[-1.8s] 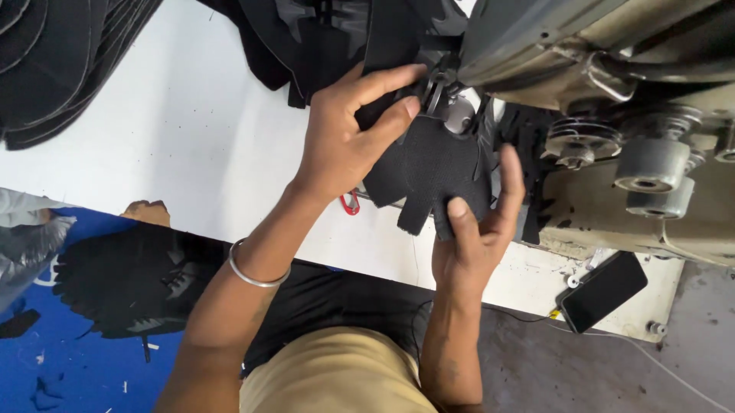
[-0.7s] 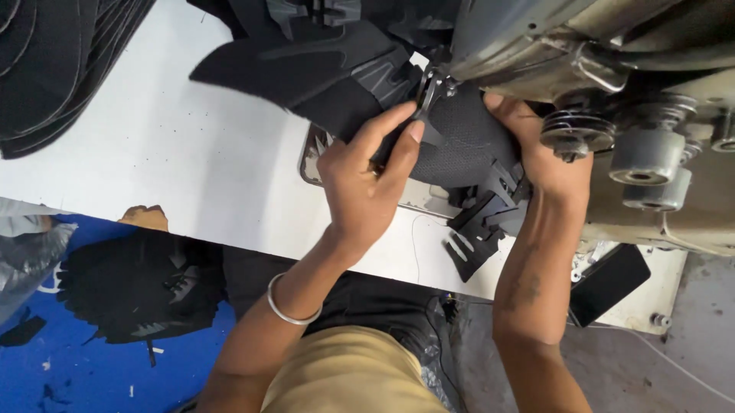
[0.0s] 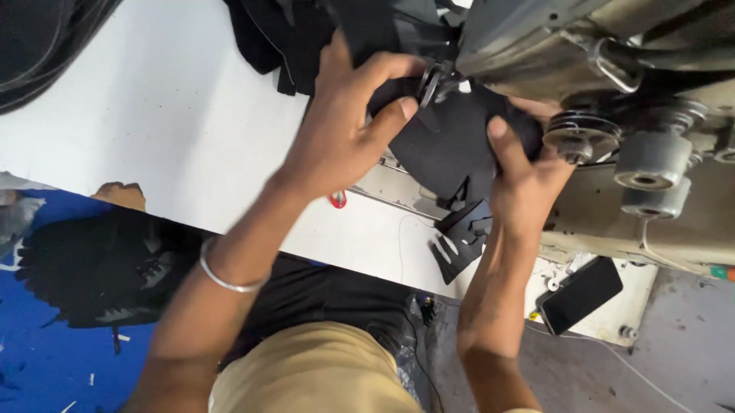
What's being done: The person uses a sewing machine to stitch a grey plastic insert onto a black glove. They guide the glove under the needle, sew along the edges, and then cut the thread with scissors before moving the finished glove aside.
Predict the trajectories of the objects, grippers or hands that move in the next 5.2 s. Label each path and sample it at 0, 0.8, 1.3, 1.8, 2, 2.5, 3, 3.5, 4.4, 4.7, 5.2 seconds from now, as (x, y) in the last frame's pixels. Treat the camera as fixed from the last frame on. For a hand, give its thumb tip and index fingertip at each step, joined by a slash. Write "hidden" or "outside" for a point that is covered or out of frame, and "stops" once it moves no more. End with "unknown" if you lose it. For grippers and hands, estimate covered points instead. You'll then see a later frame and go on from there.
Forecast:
black fabric upper with grey insert: (419, 98) (432, 62) (382, 30) (382, 21) (386, 24) (387, 7) (377, 53) stops
grey three-pronged plastic insert: (459, 247) (459, 247) (459, 247) (459, 247) (459, 247) (459, 247) (488, 241) (464, 244) (499, 240) (487, 209) (473, 227)
left hand: (408, 101)/(408, 64) (419, 53)/(434, 4) (374, 83)/outside (372, 73)/outside (375, 72)/outside (376, 80)/outside (280, 111)/(274, 90) (295, 142)/(288, 111) (262, 154)/(258, 130) outside outside
right hand: (495, 126)/(515, 114) (506, 108)/(557, 84) (588, 28)/(565, 14) (584, 48)/(562, 21) (580, 45)/(560, 13) (573, 76)/(549, 26) (485, 237)/(497, 225) (490, 235)/(501, 226) (557, 217)/(565, 216) (494, 219)/(497, 225) (489, 240)/(493, 238)

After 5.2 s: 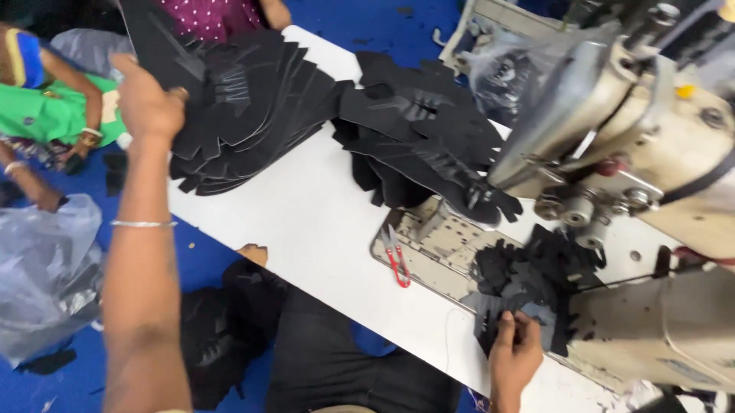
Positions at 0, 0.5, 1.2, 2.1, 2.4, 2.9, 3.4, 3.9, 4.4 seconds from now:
black fabric upper with printed markings: (184, 63) (146, 165) (424, 294) (409, 283) (418, 292) (450, 339) (434, 321) (397, 288) (383, 290)
grey three-pronged plastic insert: hidden hidden hidden hidden hidden hidden (473, 326) (468, 307) (387, 280)
grey three-pronged plastic insert: (496, 315) (497, 313) (537, 327) (472, 291) (538, 348) (504, 308) (495, 310) (485, 313) (473, 316)
left hand: (189, 89)/(133, 66) (166, 181)/(162, 148) (399, 272)/(394, 251) (381, 262)/(370, 260) (382, 274)/(378, 264) (381, 301)/(394, 292) (369, 287)/(380, 277) (365, 261)/(364, 257) (364, 256)/(362, 255)
right hand: (509, 316)/(513, 317) (510, 312)/(512, 313) (563, 340)/(564, 340) (490, 291)/(493, 288) (550, 352)/(548, 357) (521, 323)/(519, 327) (509, 321)/(514, 317) (485, 304)/(488, 300) (405, 277)/(405, 274)

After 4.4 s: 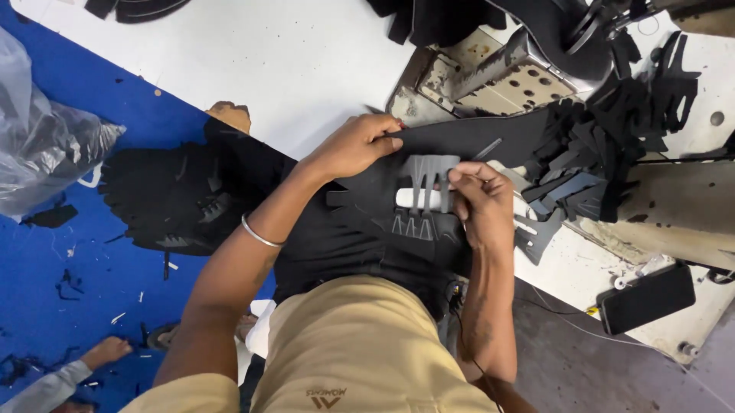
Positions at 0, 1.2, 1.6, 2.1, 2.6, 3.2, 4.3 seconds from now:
black fabric upper with printed markings: (425, 189) (488, 230) (520, 231) (515, 230) (514, 238) (499, 236) (503, 235)
grey three-pronged plastic insert: (430, 176) (510, 248) (509, 240) (505, 243) (501, 246) (495, 242) (493, 237)
left hand: (402, 142)/(398, 139) (480, 232)/(495, 200) (492, 230)/(506, 188) (485, 231)/(500, 194) (485, 234)/(491, 211) (480, 212)/(490, 203) (476, 231)/(484, 197)
right hand: (454, 175)/(454, 170) (536, 245)/(596, 205) (543, 261)/(552, 232) (540, 254)/(547, 229) (534, 258)/(545, 229) (516, 250)/(541, 208) (506, 247)/(535, 204)

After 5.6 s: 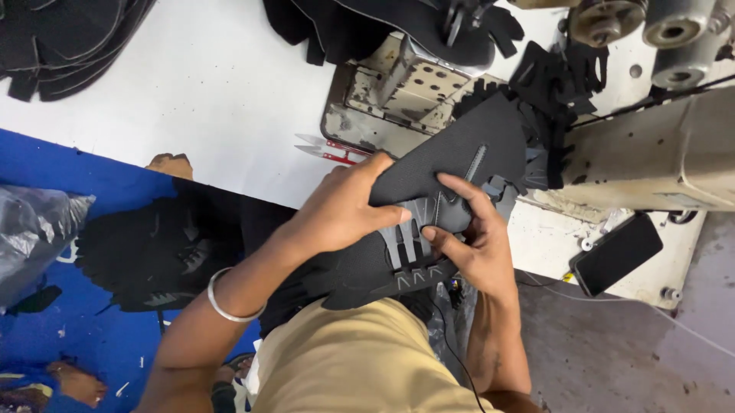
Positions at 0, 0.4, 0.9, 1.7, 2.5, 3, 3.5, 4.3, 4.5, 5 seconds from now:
black fabric upper with printed markings: (425, 204) (438, 185) (411, 120) (388, 66) (433, 30) (395, 8) (403, 4) (401, 9) (395, 7) (434, 18)
grey three-pronged plastic insert: (404, 225) (410, 217) (393, 132) (418, 46) (431, 52) (419, 3) (425, 6) (426, 11) (419, 11) (428, 40)
left hand: (405, 214)/(402, 167) (413, 201)/(431, 174) (403, 95)/(421, 90) (421, 11)/outside outside (455, 59)/(455, 34) (455, 48)/(465, 18) (445, 64)/(459, 38) (436, 70)/(455, 34) (458, 5)/outside
right hand: (426, 232)/(443, 179) (434, 225)/(455, 170) (419, 144)/(454, 83) (441, 49)/(489, 3) (476, 77)/(479, 80) (454, 74)/(453, 65) (480, 53)/(493, 23) (478, 55)/(491, 25) (475, 54)/(490, 23) (460, 57)/(492, 30)

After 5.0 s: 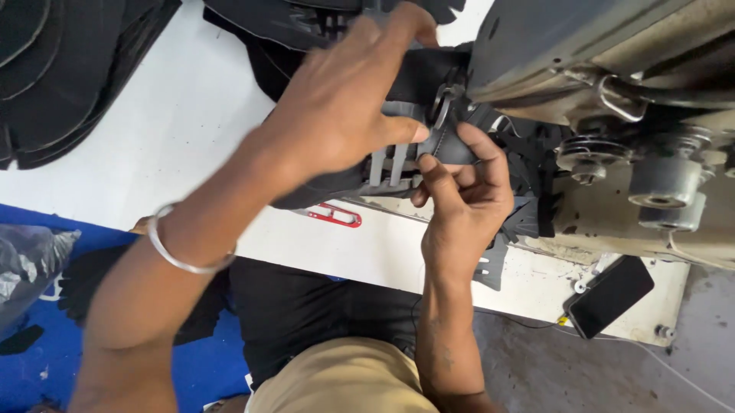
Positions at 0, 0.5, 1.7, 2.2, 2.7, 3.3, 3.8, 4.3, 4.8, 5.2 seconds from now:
black fabric upper with grey insert: (310, 21) (310, 21) (310, 21) (310, 21) (310, 21) (251, 43) (271, 22) outside hidden hidden
black fabric upper with printed markings: (402, 120) (379, 127) (406, 125) (411, 126) (420, 122) (420, 122) (420, 122) (420, 122) (433, 130) (461, 173)
grey three-pronged plastic insert: (396, 143) (401, 127) (426, 150) (431, 151) (450, 147) (450, 147) (450, 147) (450, 147) (460, 149) (480, 160)
red-handled thread snips: (331, 215) (331, 215) (331, 215) (331, 215) (351, 203) (377, 188) (329, 132) (406, 217) (403, 236) (403, 236)
bunch of black fabric uppers: (270, 63) (270, 63) (270, 63) (270, 63) (270, 63) outside outside outside hidden hidden
left hand: (423, 120)/(414, 33) (420, 106)/(424, 77) (418, 117)/(421, 92) (423, 115)/(421, 90) (333, 128)/(307, 91) (321, 92)/(309, 89) (267, 75)/(252, 65) (377, 33)/outside (423, 8)/(412, 3) (447, 142)/(446, 107)
right hand: (429, 157)/(460, 129) (438, 134)/(473, 108) unknown

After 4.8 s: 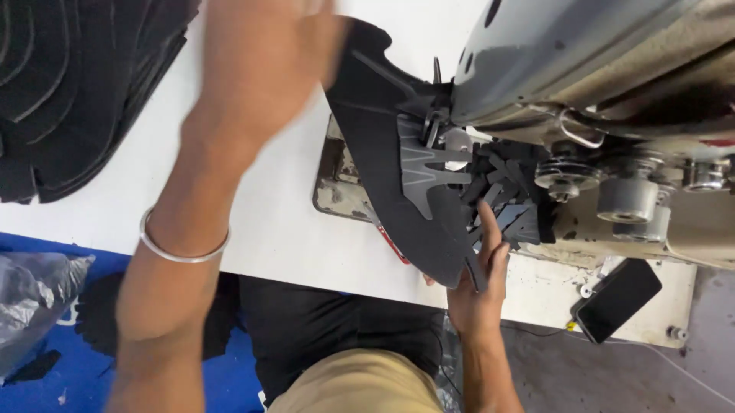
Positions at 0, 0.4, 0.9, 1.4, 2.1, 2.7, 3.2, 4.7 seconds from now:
black fabric upper with printed markings: (390, 155) (415, 194) (391, 189) (381, 158) (374, 180) (371, 174) (377, 177) (376, 171)
grey three-pronged plastic insert: (420, 170) (433, 180) (410, 164) (419, 162) (393, 187) (399, 188) (410, 190) (412, 194)
left hand: (371, 49)/(362, 44) (405, 165)/(402, 134) (396, 156)/(386, 140) (390, 116)/(419, 96) (395, 185)/(376, 135) (399, 185)/(379, 135) (408, 174)/(383, 137) (413, 172)/(380, 129)
right hand: (502, 245)/(486, 205) (526, 190)/(545, 168) (433, 176)/(434, 149) (395, 201)/(431, 160) (425, 173)/(445, 172) (459, 163)/(456, 182) (443, 166)/(449, 189) (433, 170)/(436, 178)

